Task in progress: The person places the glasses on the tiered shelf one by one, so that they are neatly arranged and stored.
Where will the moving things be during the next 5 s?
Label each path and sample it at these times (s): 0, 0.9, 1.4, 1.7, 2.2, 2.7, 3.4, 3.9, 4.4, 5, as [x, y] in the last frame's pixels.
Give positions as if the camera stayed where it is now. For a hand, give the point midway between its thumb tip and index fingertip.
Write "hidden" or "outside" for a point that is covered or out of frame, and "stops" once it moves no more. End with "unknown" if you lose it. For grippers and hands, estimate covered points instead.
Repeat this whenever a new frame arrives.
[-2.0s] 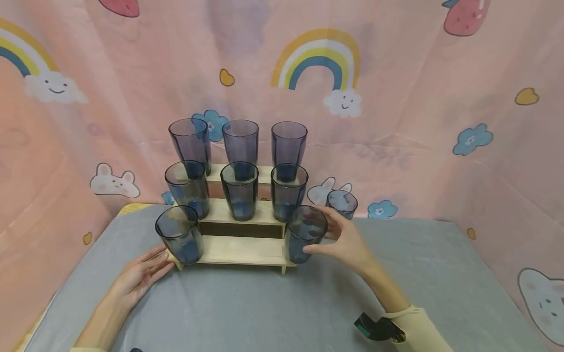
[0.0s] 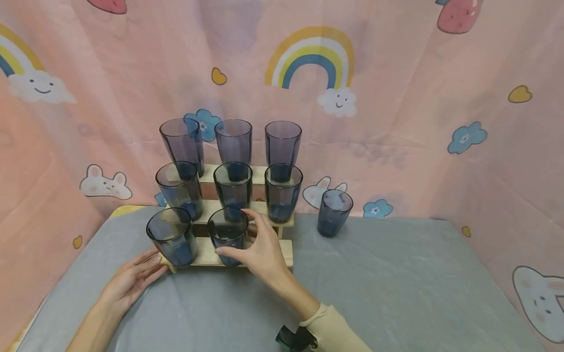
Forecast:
blue-gray translucent glass: [333, 213] [333, 213] [333, 213] [334, 214] [334, 214] [334, 214] [326, 218] [311, 230] [291, 239] hidden
right hand: [238, 226] [311, 207] [350, 196] [349, 201] [346, 201] [347, 202] [338, 206] [324, 215] [303, 226] unknown

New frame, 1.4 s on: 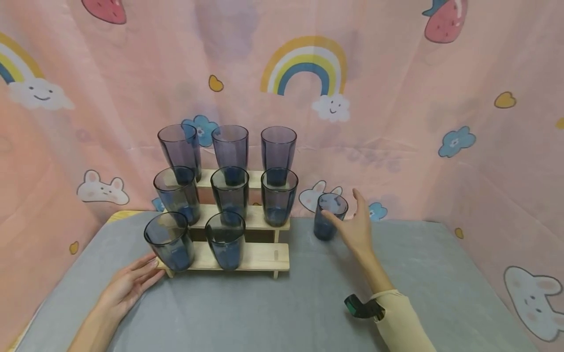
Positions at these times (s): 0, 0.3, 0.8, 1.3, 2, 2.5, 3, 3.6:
blue-gray translucent glass: [329, 216] [329, 216] [329, 216] [329, 216] [321, 220] [307, 231] [287, 240] hidden
right hand: [345, 199] [344, 203] [341, 204] [342, 205] [333, 208] [319, 218] [299, 228] unknown

